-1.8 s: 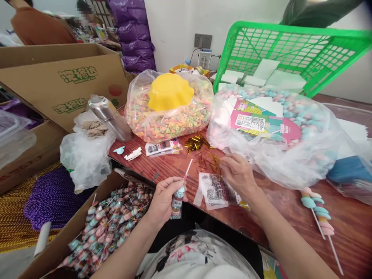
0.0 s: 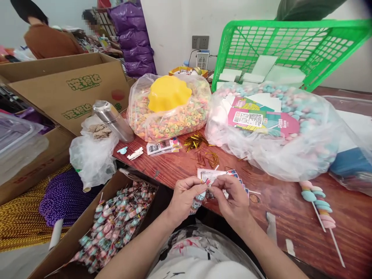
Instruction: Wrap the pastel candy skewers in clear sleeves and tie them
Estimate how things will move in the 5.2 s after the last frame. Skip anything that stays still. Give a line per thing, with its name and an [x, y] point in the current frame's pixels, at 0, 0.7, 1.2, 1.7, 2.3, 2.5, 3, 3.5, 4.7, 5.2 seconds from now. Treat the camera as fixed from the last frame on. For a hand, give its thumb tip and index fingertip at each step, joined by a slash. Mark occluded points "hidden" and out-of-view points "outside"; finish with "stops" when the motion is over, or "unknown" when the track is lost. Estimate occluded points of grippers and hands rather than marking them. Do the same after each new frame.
wrapped pastel candy skewer: [199, 198] [206, 228] [206, 240] [233, 171] [223, 195] [203, 203] hidden hidden hidden hidden
pastel candy skewer: [308, 194] [308, 194] [308, 194] [308, 194] [308, 194] [308, 194] [308, 194] [308, 194] [347, 208] [325, 216]
gold twist tie: [209, 187] [218, 224] hidden hidden [222, 180] [210, 183] hidden hidden hidden hidden
left hand: [208, 186]/[207, 188] [224, 234]/[218, 226] [228, 266]/[226, 250] [227, 187]/[227, 189] [227, 197]/[230, 180] [215, 196]/[215, 188] [173, 202]/[174, 201] [216, 188]/[221, 191] [221, 189]/[223, 193] [223, 190]/[224, 191]
right hand: [213, 187]/[212, 181] [233, 227]/[218, 228] [227, 243]/[221, 247] [238, 169]/[236, 175] [225, 183]/[226, 190] [215, 185]/[212, 188] [285, 210]/[284, 206] [349, 231]/[343, 229] outside outside/[371, 220]

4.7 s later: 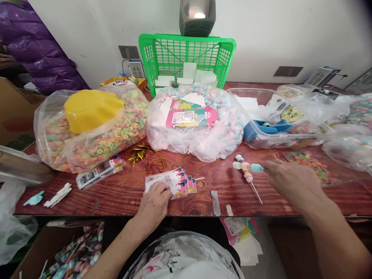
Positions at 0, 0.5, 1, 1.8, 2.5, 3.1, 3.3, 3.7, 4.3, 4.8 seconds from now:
pastel candy skewer: [250, 167] [241, 179] [243, 180] [223, 184] [195, 195] [184, 195] [180, 198] [177, 202] [168, 208] [163, 199]
clear printed sleeve: [166, 186] [166, 186] [166, 186] [171, 189] [171, 192] [168, 193] [171, 198] [172, 204] [162, 207] [154, 202]
left hand: [168, 194]/[172, 197] [170, 194]/[173, 194] [165, 193]/[171, 195] [168, 191]/[167, 193] [171, 193]/[171, 197] [181, 208]/[178, 186] [185, 208]/[175, 201] [193, 210]/[186, 204] [176, 195]/[176, 201] [162, 187]/[165, 192]
right hand: [272, 170]/[268, 174] [260, 165]/[258, 171] [262, 175]/[253, 177] [247, 190]/[241, 187] [219, 195]/[210, 196] [210, 197]/[199, 197] [203, 198]/[190, 198] [188, 196]/[184, 199] [186, 188]/[177, 192] [165, 203]/[169, 204]

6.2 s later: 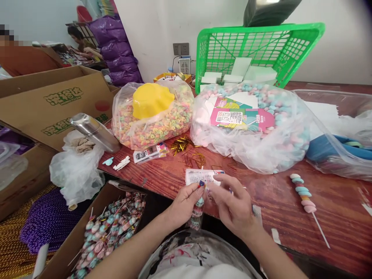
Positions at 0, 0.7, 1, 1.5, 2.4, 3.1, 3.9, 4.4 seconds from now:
pastel candy skewer: [198, 208] [200, 202] [188, 216] [180, 204] [198, 204] [205, 202] [197, 239] [194, 237]
clear printed sleeve: [198, 212] [200, 202] [187, 218] [178, 208] [197, 207] [205, 202] [194, 238] [193, 237]
gold twist tie: hidden hidden hidden [208, 164] [201, 188] [209, 189] [217, 234] [214, 211]
left hand: [207, 188]/[207, 202] [202, 205]/[200, 216] [200, 203]/[195, 216] [189, 189]/[190, 198] [206, 193]/[206, 201] [214, 196]/[211, 207] [217, 245]/[215, 244] [211, 257]/[202, 249]
right hand: [217, 193]/[206, 187] [209, 200]/[204, 206] [206, 198]/[207, 206] [213, 165]/[211, 168] [211, 196]/[200, 185] [212, 202]/[210, 199] [238, 243]/[218, 239] [214, 245]/[209, 248]

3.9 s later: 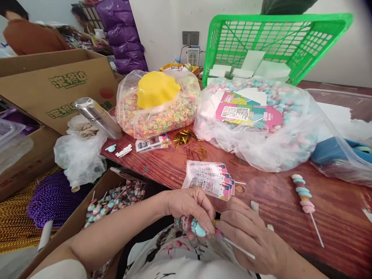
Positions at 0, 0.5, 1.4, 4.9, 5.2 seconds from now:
pastel candy skewer: [195, 226] [191, 225] [210, 153] hidden hidden
clear printed sleeve: [191, 226] [190, 225] [210, 149] hidden hidden
gold twist tie: [214, 223] [213, 202] [211, 168] hidden hidden
left hand: [214, 233]/[212, 232] [206, 244]/[198, 236] [211, 173]/[220, 165] [206, 182]/[206, 186] [206, 181]/[205, 185]
right hand: [234, 234]/[215, 228] [210, 234]/[205, 236] [218, 173]/[218, 183] unknown

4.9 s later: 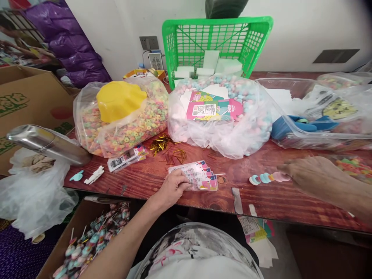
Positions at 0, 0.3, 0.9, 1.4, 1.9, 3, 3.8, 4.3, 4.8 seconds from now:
pastel candy skewer: hidden hidden [229, 190] [230, 190] [214, 190] [207, 191] [197, 198] [187, 186] [174, 204]
clear printed sleeve: [198, 181] [198, 182] [195, 182] [197, 182] [197, 185] [206, 191] [202, 195] [188, 184] [173, 204]
left hand: [189, 185]/[189, 189] [189, 184]/[188, 188] [190, 185]/[190, 189] [191, 184]/[190, 188] [194, 187]/[192, 190] [218, 197]/[214, 192] [208, 193]/[208, 195] [189, 176]/[190, 187] [185, 179]/[181, 194]

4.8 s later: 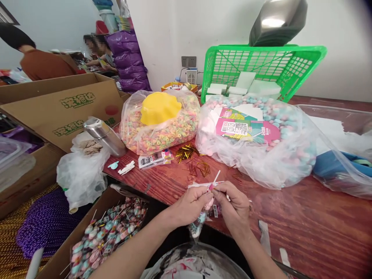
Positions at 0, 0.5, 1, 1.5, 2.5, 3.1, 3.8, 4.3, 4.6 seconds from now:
pastel candy skewer: [201, 217] [205, 207] [184, 228] [157, 202] [206, 215] [194, 207] [174, 204] [176, 205] [170, 207]
clear printed sleeve: [201, 217] [205, 207] [183, 229] [156, 204] [205, 217] [193, 209] [174, 206] [176, 207] [169, 208]
gold twist tie: hidden hidden hidden hidden hidden [214, 173] [201, 167] [203, 170] [197, 174]
left hand: [217, 195]/[208, 208] [215, 214]/[208, 221] [205, 217]/[200, 226] [169, 184]/[170, 191] [217, 195]/[216, 205] [204, 188]/[206, 191] [183, 185]/[185, 188] [185, 186]/[186, 191] [179, 186]/[180, 189]
right hand: [219, 190]/[212, 191] [219, 206]/[216, 215] [212, 209]/[207, 215] [197, 173]/[197, 176] unknown

